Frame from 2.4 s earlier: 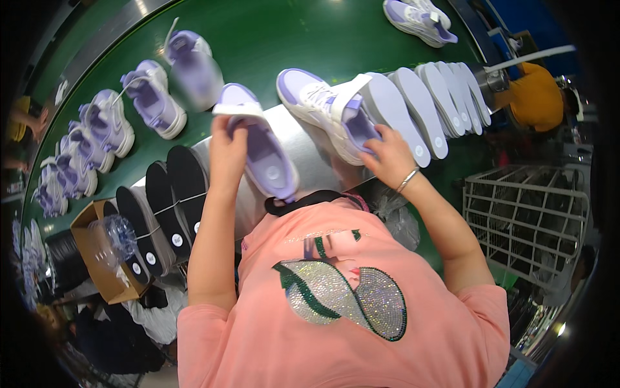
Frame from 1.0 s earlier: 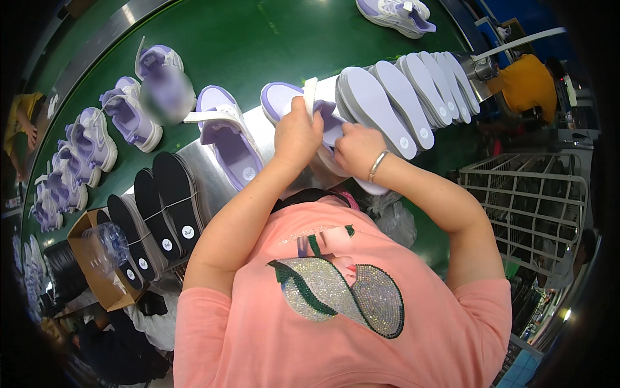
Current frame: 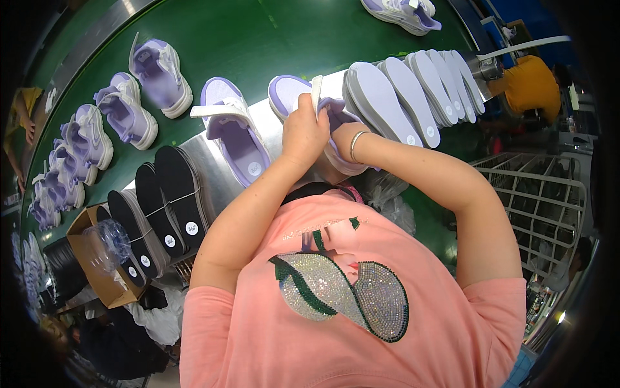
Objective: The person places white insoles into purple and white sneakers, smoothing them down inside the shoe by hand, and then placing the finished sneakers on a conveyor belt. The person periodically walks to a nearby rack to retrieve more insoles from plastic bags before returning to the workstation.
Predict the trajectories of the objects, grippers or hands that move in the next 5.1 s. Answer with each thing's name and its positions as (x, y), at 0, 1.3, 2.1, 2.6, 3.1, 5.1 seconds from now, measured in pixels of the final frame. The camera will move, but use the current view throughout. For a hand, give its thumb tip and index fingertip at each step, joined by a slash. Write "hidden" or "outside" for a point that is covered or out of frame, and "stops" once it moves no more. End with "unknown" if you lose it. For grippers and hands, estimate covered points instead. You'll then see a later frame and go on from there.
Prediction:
purple and white sneaker: (233, 131) (233, 131) (233, 131) (246, 126) (263, 124) (402, 100)
purple and white sneaker: (318, 121) (326, 127) (332, 123) (302, 114) (302, 109) (320, 113)
stack of white insoles: (380, 103) (380, 103) (380, 103) (380, 103) (380, 103) (395, 127)
white insole: (337, 124) (348, 140) (355, 141) (320, 130) (318, 120) hidden
left hand: (324, 111)/(311, 106) (318, 128)/(306, 116) (330, 137)/(312, 115) (290, 180)/(283, 168) (312, 184)/(296, 172) (354, 101)/(369, 86)
right hand: (341, 152)/(343, 149) (385, 130)/(375, 117) (371, 170)/(365, 164) (331, 165)/(332, 158) (294, 157)/(316, 145) (396, 169)/(410, 154)

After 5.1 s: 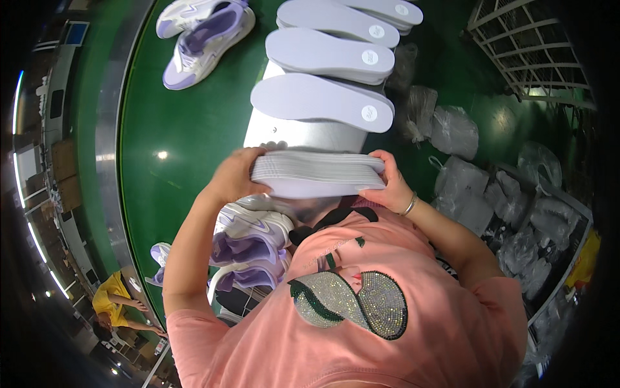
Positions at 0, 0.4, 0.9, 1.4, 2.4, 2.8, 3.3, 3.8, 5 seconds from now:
stack of white insoles: (318, 174) (315, 165) (317, 151) stops
stack of white insoles: (322, 101) (322, 101) (322, 101) (328, 113) (329, 102) stops
stack of white insoles: (329, 55) (329, 55) (329, 55) (329, 55) (329, 55) (340, 59) (344, 64) (344, 64) (337, 64)
left hand: (264, 188)/(263, 149) (266, 178)/(267, 140) (262, 102)/(242, 85) (273, 118)/(271, 86) (272, 62)/(260, 61) (296, 48)/(290, 50) (307, 57)/(306, 40) (300, 57)/(294, 35) (284, 78)/(300, 29)
right hand: (362, 192)/(371, 151) (351, 188)/(365, 149) (392, 114)/(396, 105) (369, 135)/(382, 104) (392, 82)/(400, 75) (390, 64)/(386, 64) (383, 85)/(390, 62) (385, 84)/(389, 57) (369, 103)/(382, 56)

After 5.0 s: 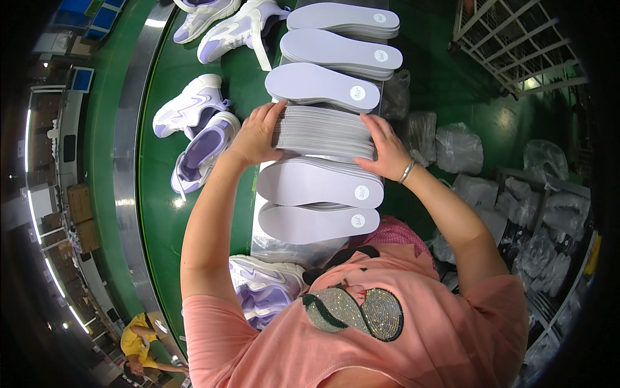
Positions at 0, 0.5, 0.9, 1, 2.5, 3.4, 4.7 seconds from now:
purple and white sneaker: (262, 307) (262, 307) (262, 307) (262, 307) (238, 290) (201, 295) (201, 295)
purple and white sneaker: (266, 277) (266, 277) (266, 277) (266, 277) (254, 258) (194, 266) (194, 266)
purple and white sneaker: (204, 152) (204, 152) (204, 152) (204, 152) (204, 152) (204, 152) (268, 323)
purple and white sneaker: (189, 107) (189, 107) (189, 107) (189, 107) (185, 109) (193, 123) (254, 246)
stack of white insoles: (323, 133) (318, 130) (317, 117) stops
left hand: (278, 151)/(284, 103) (284, 130)/(273, 103) (251, 156)/(223, 153) (261, 190)/(228, 189) (259, 289)/(263, 294) (272, 263)/(255, 265) (250, 285)/(232, 282)
right hand: (358, 163)/(364, 115) (360, 139)/(365, 119) (372, 136)/(387, 113) (373, 142)/(382, 116) (222, 90)/(201, 76) (208, 94)/(210, 88) (288, 240)/(284, 229)

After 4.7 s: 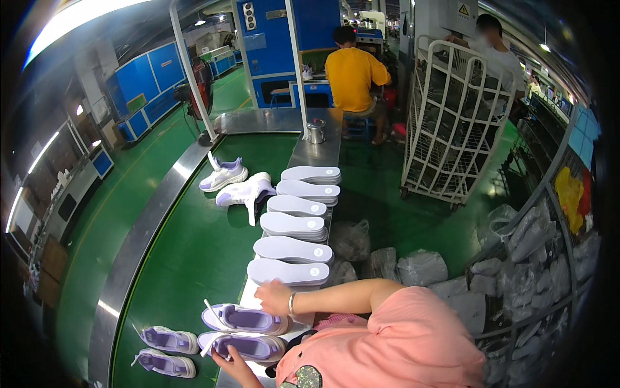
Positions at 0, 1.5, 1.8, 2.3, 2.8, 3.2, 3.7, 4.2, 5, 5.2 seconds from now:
purple and white sneaker: (242, 347) (241, 357) (244, 355) (243, 356) (244, 347) (241, 360) (234, 373) stops
purple and white sneaker: (247, 319) (247, 319) (247, 319) (247, 319) (247, 319) (247, 319) (247, 319) (251, 330) (255, 330) (258, 328)
white insole: (288, 270) (237, 359) (246, 361) (242, 354) (240, 363) (238, 371) (236, 381) stops
white insole: (293, 248) (293, 248) (293, 248) (293, 248) (293, 248) (293, 248) (293, 248) (286, 267) (287, 258) (283, 289)
left hand: (227, 347)/(210, 346) (227, 360)/(220, 360) (235, 363)/(224, 362) (240, 365)/(229, 360) (237, 356)/(227, 355) (237, 360)/(227, 360) (216, 380)/(194, 377) (221, 333)/(218, 337) (223, 334)/(219, 333) (227, 331)/(222, 331)
right hand: (265, 311)/(263, 303) (253, 365)/(249, 358) (267, 358)/(263, 351) (267, 357)/(266, 355) (266, 347)/(264, 343) (283, 361)/(277, 351) (263, 289)/(260, 283) (278, 268)/(281, 257) (291, 266)/(293, 255) (269, 298)/(277, 298)

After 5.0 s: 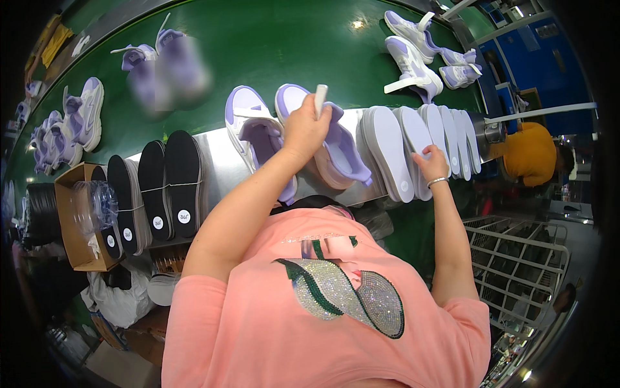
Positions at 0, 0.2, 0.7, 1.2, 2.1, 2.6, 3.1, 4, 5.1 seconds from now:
purple and white sneaker: (145, 80) (145, 80) (145, 80) (145, 80) (145, 80) (145, 80) (185, 123) (92, 108) (92, 108)
purple and white sneaker: (182, 66) (182, 66) (182, 66) (182, 66) (182, 66) (182, 66) (242, 130) (119, 88) (119, 88)
purple and white sneaker: (324, 138) (326, 140) (320, 128) (316, 116) (297, 146) (290, 156) (255, 121) (196, 63) (196, 63)
purple and white sneaker: (414, 68) (414, 68) (414, 68) (414, 68) (414, 68) (414, 68) (414, 68) (361, 44) (266, 151)
purple and white sneaker: (411, 34) (411, 34) (411, 34) (411, 34) (411, 34) (411, 34) (411, 34) (381, 23) (315, 116)
white insole: (418, 147) (421, 164) (308, 171) hidden hidden (297, 177) (257, 131) (197, 62) (197, 62)
white insole: hidden hidden hidden hidden hidden hidden hidden (360, 168) (364, 135)
left hand: (329, 107)/(320, 101) (333, 111)/(324, 104) (318, 113)/(311, 104) (322, 108)/(312, 94) (284, 120)/(277, 110) (265, 142)/(249, 117) (216, 136)/(196, 105) (259, 166)/(260, 152) (270, 140)/(257, 119)
right hand: (415, 155)/(425, 154) (417, 155)/(412, 162) (341, 171)/(350, 158) (338, 137)/(337, 132) (316, 193)/(318, 182) (305, 211)/(305, 198) (270, 151)/(266, 138) (386, 45)/(388, 39) (343, 154)/(351, 147)

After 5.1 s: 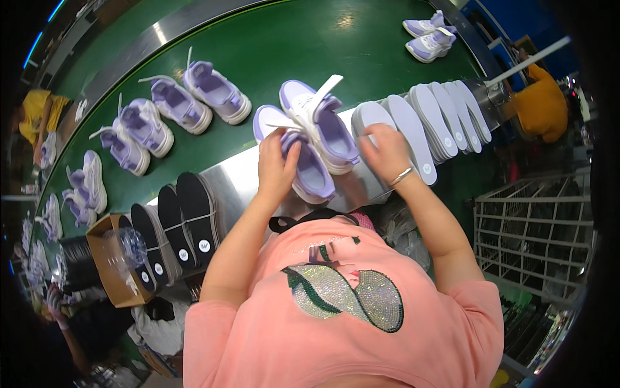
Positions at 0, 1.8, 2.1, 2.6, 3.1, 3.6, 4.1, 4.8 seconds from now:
white insole: (377, 126) (314, 151) (316, 151) (320, 171) (398, 130) (395, 133) (403, 142) (403, 142)
white insole: hidden hidden hidden hidden (470, 112) (470, 112) (458, 106) (408, 102)
left hand: (297, 145)/(282, 130) (301, 157)/(284, 130) (303, 153)/(286, 130) (292, 136)/(286, 131) (284, 135)/(283, 135) (280, 131)/(281, 130) (274, 139)/(266, 132) (290, 130)/(285, 127)
right hand: (361, 144)/(367, 137) (320, 173)/(320, 173) (319, 170)/(319, 168) (312, 166)/(318, 168) (416, 154)/(419, 153) (411, 157)/(417, 153) (460, 123)/(466, 116) (428, 132)/(432, 120)

